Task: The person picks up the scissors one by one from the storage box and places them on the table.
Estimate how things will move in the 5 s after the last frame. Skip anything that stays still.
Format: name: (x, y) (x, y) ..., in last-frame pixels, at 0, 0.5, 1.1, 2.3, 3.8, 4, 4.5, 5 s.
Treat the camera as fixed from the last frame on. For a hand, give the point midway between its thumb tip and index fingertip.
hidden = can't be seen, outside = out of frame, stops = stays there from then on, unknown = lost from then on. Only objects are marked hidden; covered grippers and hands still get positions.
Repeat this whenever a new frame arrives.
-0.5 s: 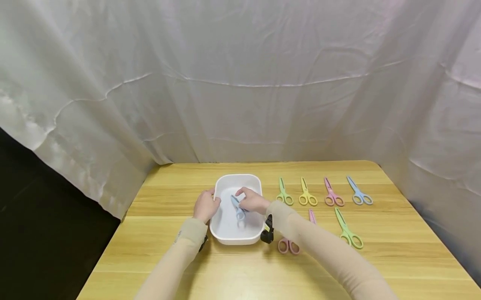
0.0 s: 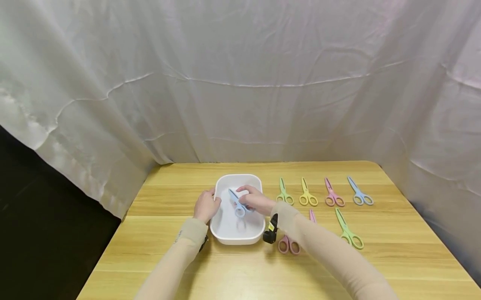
light blue scissors: (239, 205) (243, 201) (247, 199) (272, 197) (336, 206) (346, 211) (363, 221) (373, 229)
left hand: (219, 193) (219, 193) (219, 194) (215, 189) (307, 214) (313, 226) (313, 243) (318, 249)
right hand: (239, 198) (240, 193) (242, 191) (271, 188) (336, 197) (343, 202) (360, 213) (367, 222)

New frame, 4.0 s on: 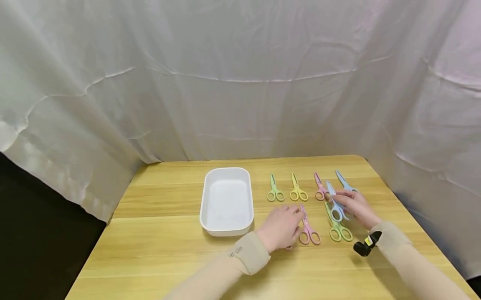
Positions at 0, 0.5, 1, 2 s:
light blue scissors: (335, 205) (351, 214) (360, 221) (362, 226)
left hand: (303, 221) (304, 237) (309, 243) (311, 245)
right hand: (332, 195) (348, 206) (355, 214) (343, 207)

